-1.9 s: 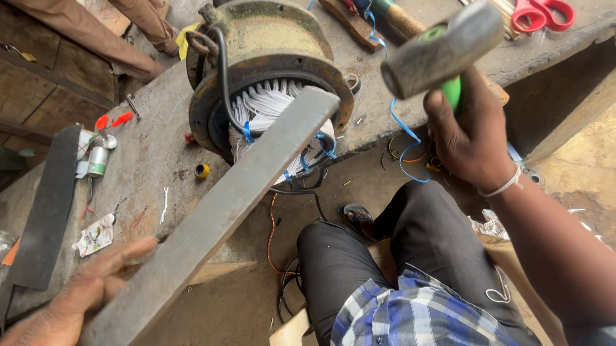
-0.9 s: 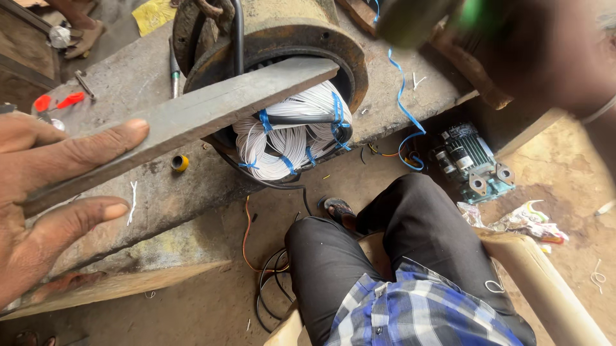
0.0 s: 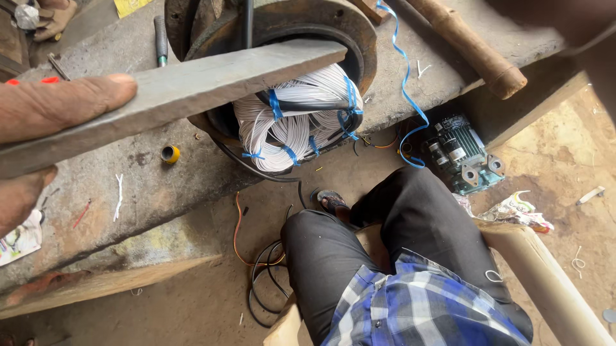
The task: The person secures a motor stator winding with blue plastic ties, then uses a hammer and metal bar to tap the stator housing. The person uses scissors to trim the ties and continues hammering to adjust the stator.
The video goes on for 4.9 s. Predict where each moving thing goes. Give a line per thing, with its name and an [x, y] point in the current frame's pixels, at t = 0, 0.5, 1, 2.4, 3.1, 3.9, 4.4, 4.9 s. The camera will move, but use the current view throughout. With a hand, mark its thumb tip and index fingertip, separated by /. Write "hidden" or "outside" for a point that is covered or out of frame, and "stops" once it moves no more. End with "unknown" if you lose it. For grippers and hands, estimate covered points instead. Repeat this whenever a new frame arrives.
green-handled steel hammer: hidden hidden hidden [482, 114] [499, 104] [379, 148] [387, 150] [395, 151]
flat grey metal bar: [159, 99] [202, 133] [226, 145] [427, 56] [425, 59] hidden hidden hidden
left hand: [129, 170]/[152, 97] [144, 251]/[148, 172] [160, 279]/[180, 188] outside outside unknown

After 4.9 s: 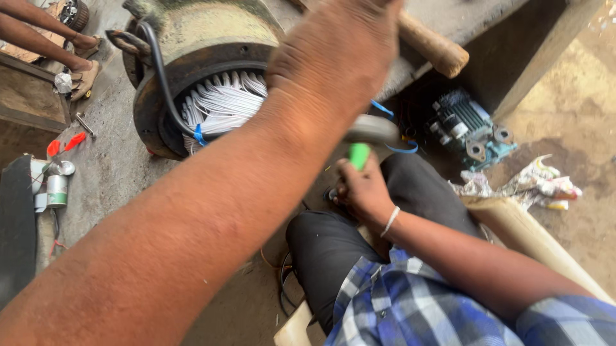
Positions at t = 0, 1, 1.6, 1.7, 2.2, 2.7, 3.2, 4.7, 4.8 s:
green-handled steel hammer: [361, 146] [369, 162] [378, 180] [365, 184] [368, 207] [327, 172] [313, 174] [304, 238] [287, 195]
flat grey metal bar: hidden hidden [305, 248] [295, 255] [298, 260] [297, 254] [321, 250] [276, 249] [272, 248]
right hand: [337, 164]/[344, 164] [355, 183]/[357, 164] [386, 193]/[380, 169] [375, 195]/[365, 173] [360, 187]/[356, 174] [346, 183]/[337, 178] [343, 183]/[333, 172] [307, 225]/[293, 213] [296, 215]/[288, 199]

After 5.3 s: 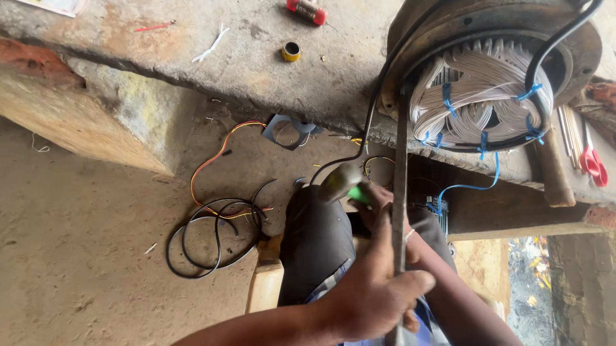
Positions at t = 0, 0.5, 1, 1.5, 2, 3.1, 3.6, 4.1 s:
green-handled steel hammer: [350, 188] [379, 153] [475, 190] [367, 101] [235, 71] [303, 59] [246, 33] [293, 1]
flat grey metal bar: [399, 207] [458, 180] [362, 217] [425, 205] [401, 196] [421, 191] [417, 188] [414, 194]
left hand: [426, 281]/[400, 207] [488, 308]/[436, 204] [354, 292]/[355, 218] [458, 286]/[412, 204] [406, 272]/[405, 192] [454, 272]/[408, 197] [440, 272]/[401, 194] [427, 274]/[400, 200]
right hand: [352, 196]/[361, 183] [375, 172]/[383, 160] [465, 201]/[465, 186] [374, 108]/[375, 96] [249, 93]/[254, 81] [319, 86]/[326, 78] [279, 58]/[279, 41] [364, 35]/[358, 13]

